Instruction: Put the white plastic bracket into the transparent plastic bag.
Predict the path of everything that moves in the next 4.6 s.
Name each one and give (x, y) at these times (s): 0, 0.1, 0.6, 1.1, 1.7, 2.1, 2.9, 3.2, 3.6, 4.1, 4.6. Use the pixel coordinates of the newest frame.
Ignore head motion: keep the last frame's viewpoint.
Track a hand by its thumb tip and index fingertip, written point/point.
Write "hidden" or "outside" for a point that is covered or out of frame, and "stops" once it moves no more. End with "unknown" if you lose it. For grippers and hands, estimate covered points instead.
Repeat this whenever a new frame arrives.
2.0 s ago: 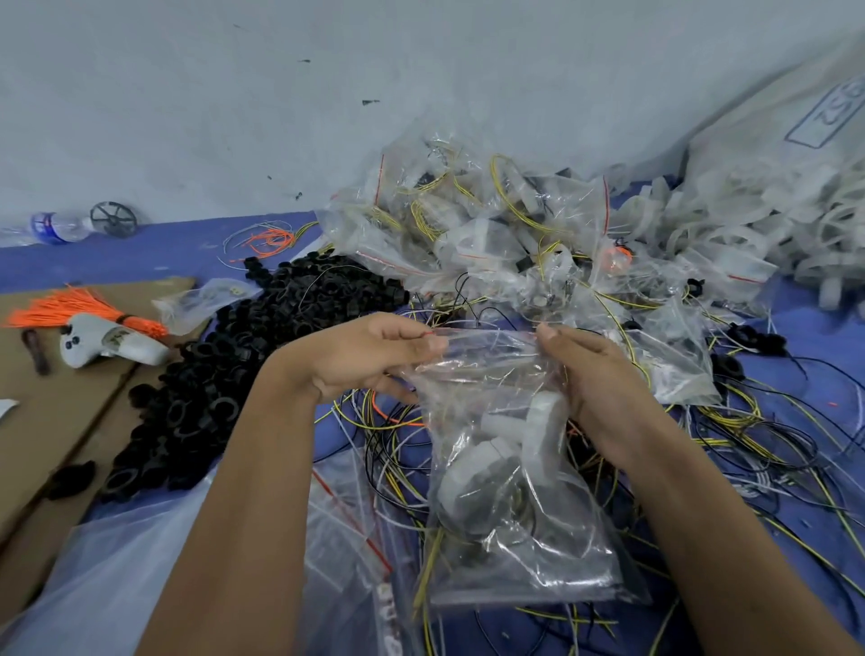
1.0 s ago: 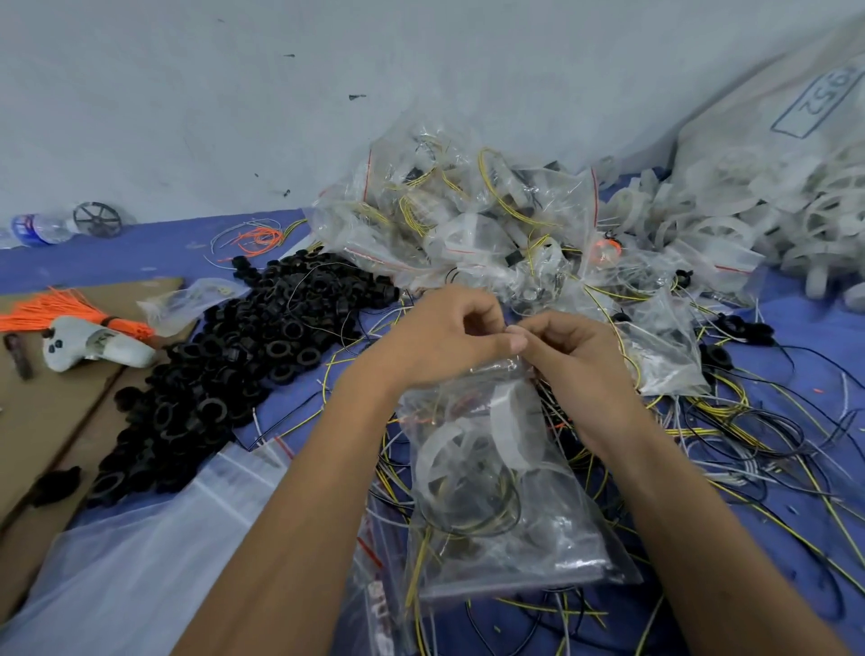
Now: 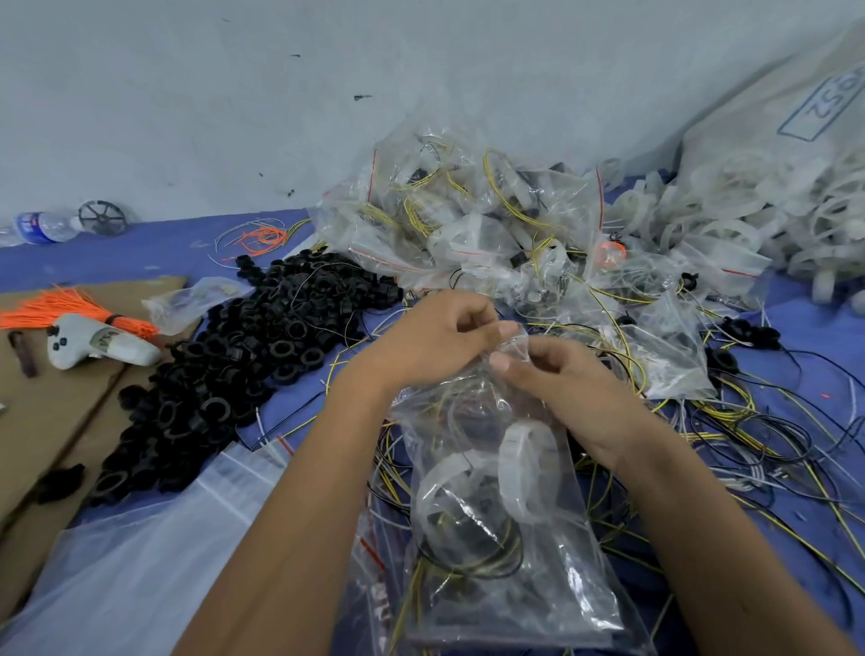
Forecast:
clear zip bag filled with white wheels and cables: (503, 507) (502, 508) (500, 501) (500, 502) (500, 499) (502, 499) (505, 494) (506, 492) (504, 489) (504, 483) (507, 477)
left hand: (511, 328)/(487, 348) (501, 331)/(481, 359) (475, 371)/(463, 365) (504, 340)/(496, 345) (502, 342)/(497, 348) (499, 345)/(491, 348) (489, 346)/(483, 349) (475, 348)/(474, 350) (468, 348)/(463, 351) (451, 344)/(449, 348) (421, 343)/(418, 345)
right hand: (489, 357)/(484, 370) (512, 323)/(499, 354) (522, 329)/(513, 344) (511, 330)/(506, 342) (514, 329)/(507, 341) (509, 334)/(499, 341) (512, 331)/(504, 336) (514, 330)/(506, 334) (515, 332)/(508, 331) (525, 327)/(521, 328) (532, 324)/(527, 327)

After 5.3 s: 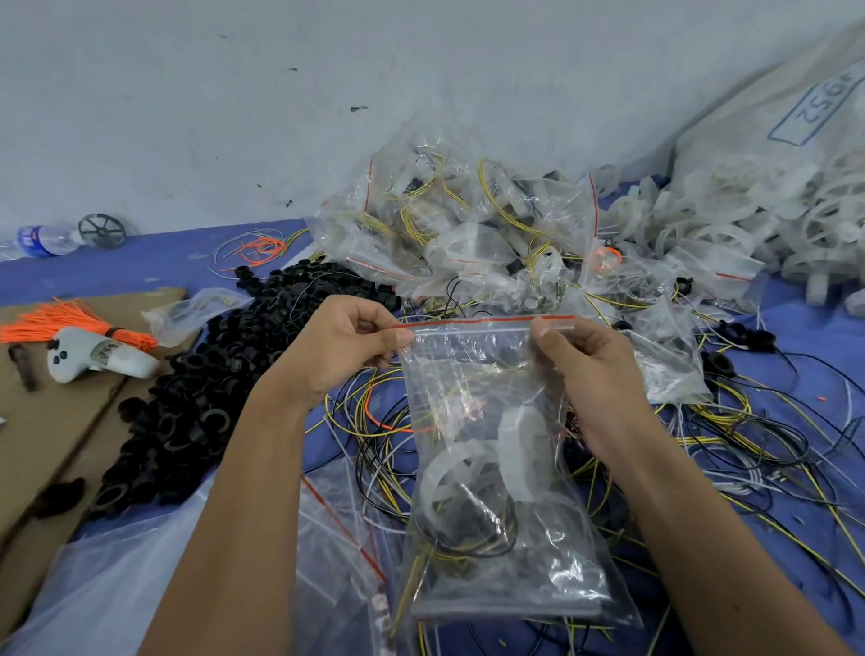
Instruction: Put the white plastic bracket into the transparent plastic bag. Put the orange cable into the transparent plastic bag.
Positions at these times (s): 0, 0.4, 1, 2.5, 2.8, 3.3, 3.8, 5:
clear zip bag filled with white wheels and cables: (500, 476) (453, 466) (455, 196) stops
transparent plastic bag: hidden hidden hidden (427, 418) (439, 416) (439, 400) (421, 381) (357, 396)
left hand: (406, 335)/(403, 343) (415, 307)/(418, 317) (254, 248)/(266, 262) (351, 418)/(353, 406) (299, 468)/(314, 456) (345, 399)/(344, 384) (418, 291)/(390, 318) (451, 363)/(449, 374)
right hand: (533, 317)/(523, 338) (469, 445)/(476, 433) (453, 247)/(475, 233) (469, 373)/(465, 388) (521, 334)/(521, 347) (529, 336)/(532, 379) (495, 354)/(502, 356) (488, 387)/(469, 399)

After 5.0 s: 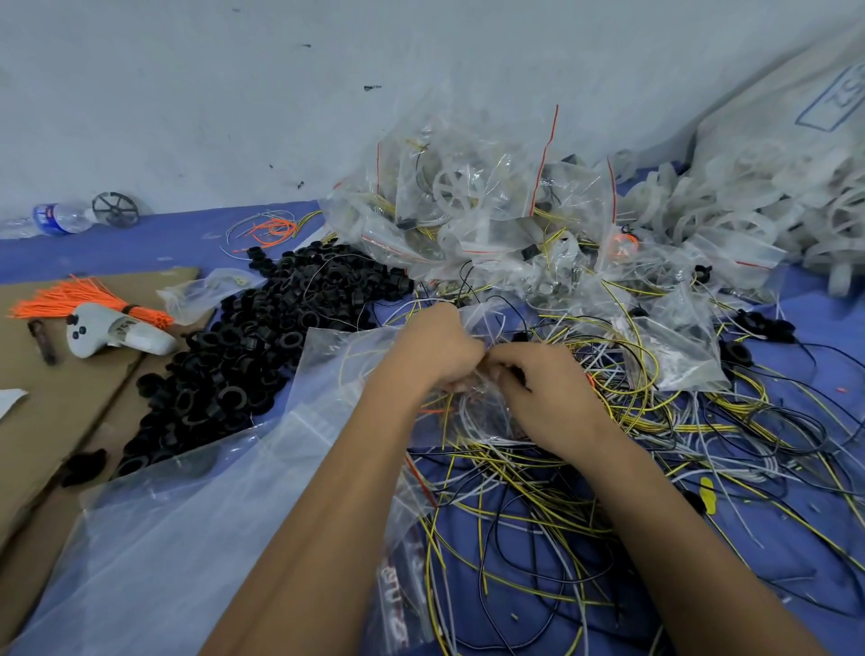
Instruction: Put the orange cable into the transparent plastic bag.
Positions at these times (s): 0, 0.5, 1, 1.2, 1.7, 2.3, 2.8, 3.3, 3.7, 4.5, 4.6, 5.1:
transparent plastic bag: (372, 376) (393, 386) (407, 395) (401, 409) (404, 387) (397, 393) (417, 403) (423, 407) (423, 393) (468, 403) (477, 403) (483, 407)
black rubber ring: hidden hidden hidden hidden (392, 279) (403, 271) (478, 335) hidden hidden hidden hidden hidden
small clear packet of metal parts: (680, 352) (680, 352) (680, 352) (680, 352) (680, 352) (680, 352) (680, 352) (680, 352) (680, 352) (680, 352) (659, 330) (671, 365)
left hand: (465, 346)/(464, 356) (385, 323)/(377, 326) (429, 294)/(414, 332) (392, 354)/(374, 381) (332, 323)/(322, 358) (405, 295)/(379, 326) (462, 328)/(441, 334) (485, 321)/(481, 324) (483, 318)/(477, 321) (530, 322)/(522, 325) (533, 326)/(525, 327) (536, 333)/(530, 341)
right hand: (502, 371)/(483, 382) (468, 343)/(482, 401) (473, 378)/(437, 359) (441, 437)/(426, 378) (418, 242)/(420, 267) (407, 284)/(399, 273) (485, 345)/(481, 338) (462, 385)/(472, 398) (459, 392)/(454, 407) (613, 338)/(633, 321) (614, 327)/(629, 319) (663, 333)/(661, 336)

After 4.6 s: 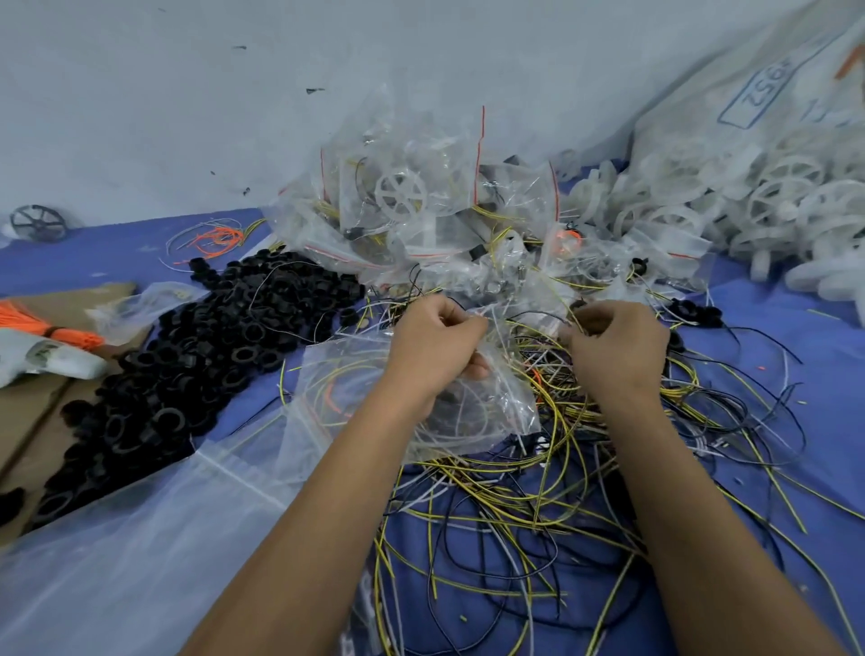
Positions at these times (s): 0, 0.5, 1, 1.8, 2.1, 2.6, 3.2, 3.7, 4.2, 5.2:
transparent plastic bag: (426, 406) (440, 408) (427, 403) (391, 403) (385, 401) (404, 400) (433, 400) (372, 380) (417, 385) (361, 390)
small clear packet of metal parts: (588, 325) (603, 357) (567, 340) (452, 390) (419, 397) hidden hidden hidden (357, 438) (298, 463)
left hand: (477, 326)/(469, 328) (481, 332)/(475, 341) (462, 324)/(459, 332) (433, 319)/(427, 327) (449, 307)/(442, 318) (498, 303)/(489, 314) (501, 292)/(499, 305) (518, 299)/(513, 313) (409, 290)/(410, 320) (358, 351)/(337, 402)
right hand: (556, 322)/(570, 313) (601, 325)/(601, 328) (592, 295)/(594, 281) (465, 350)/(463, 342) (436, 379)/(424, 376) (431, 372)/(436, 375) (431, 383)/(427, 382) (440, 396)/(420, 404) (538, 268)/(441, 323) (525, 313)/(518, 327)

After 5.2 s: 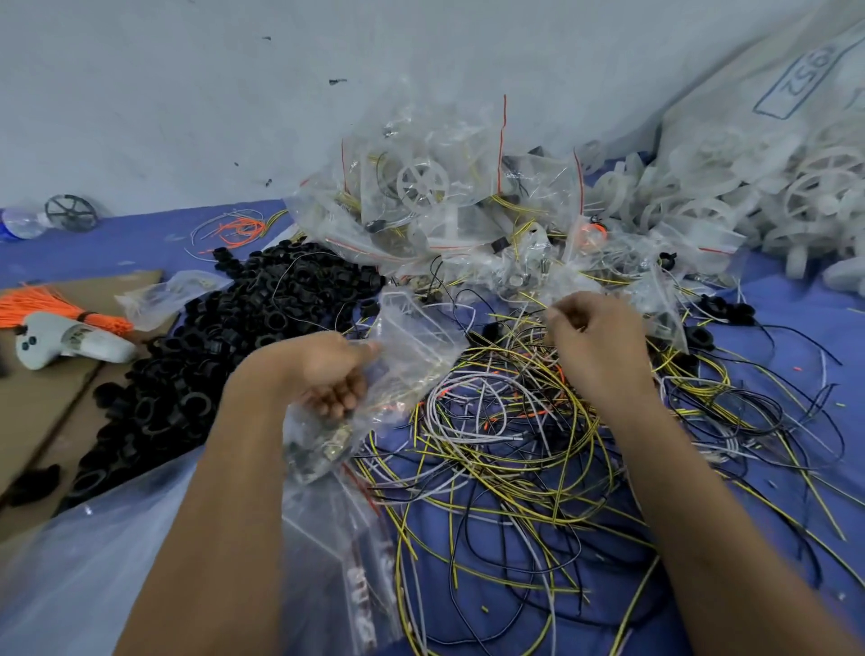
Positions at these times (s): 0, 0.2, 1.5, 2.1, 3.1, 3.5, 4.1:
transparent plastic bag: (385, 379) (367, 372) (339, 406) stops
coiled white cable: (476, 408) (476, 408) (464, 353) (423, 338) (464, 321) (480, 302) (489, 289)
left hand: (380, 341)/(359, 391) (358, 338)/(337, 390) (466, 339)/(457, 350) (401, 309)/(404, 320) (449, 292)/(440, 303) (449, 302)/(440, 308) (475, 264)/(478, 270)
right hand: (550, 306)/(542, 320) (494, 346)/(489, 340) (474, 328)/(467, 322) (477, 323)/(457, 334) (487, 300)/(469, 324) (516, 286)/(489, 299) (502, 294)/(477, 300)

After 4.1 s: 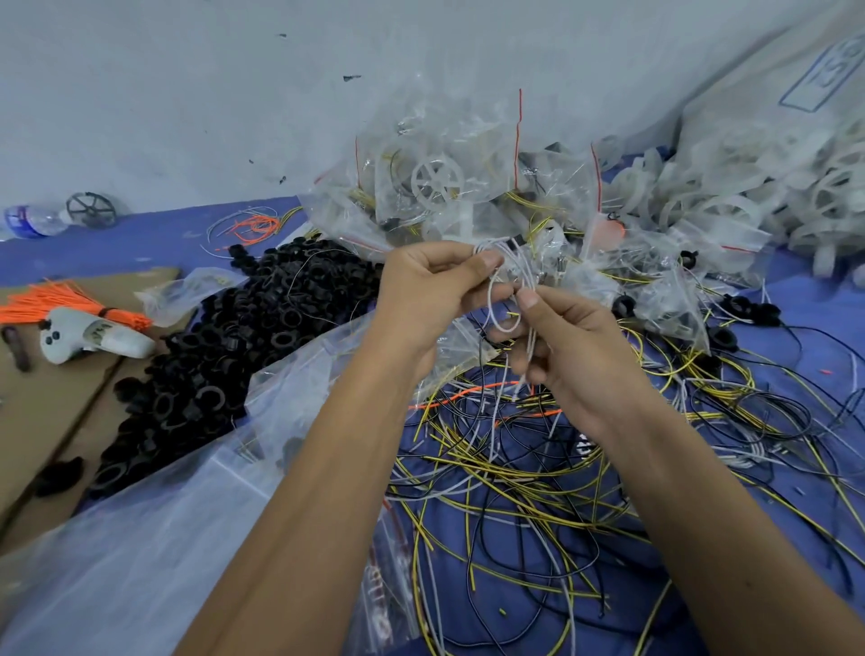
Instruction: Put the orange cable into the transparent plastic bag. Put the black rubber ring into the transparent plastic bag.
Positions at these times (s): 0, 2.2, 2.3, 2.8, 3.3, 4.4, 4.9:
transparent plastic bag: (324, 385) (380, 380) (376, 385) stops
tangled bunch of yellow, black and orange cables: (497, 457) (497, 457) (497, 457) (566, 435) (569, 418) (506, 405) (495, 400)
left hand: (493, 262)/(496, 267) (443, 285)/(445, 279) (435, 281)/(439, 276) (549, 384)/(554, 368) (527, 402)/(519, 386) (494, 356)/(487, 340) (505, 351)/(483, 338)
right hand: (521, 293)/(495, 298) (454, 370)/(448, 362) (453, 367)/(436, 361) (609, 338)/(610, 349) (606, 333)/(636, 341) (642, 328)/(649, 344) (645, 382)/(653, 381)

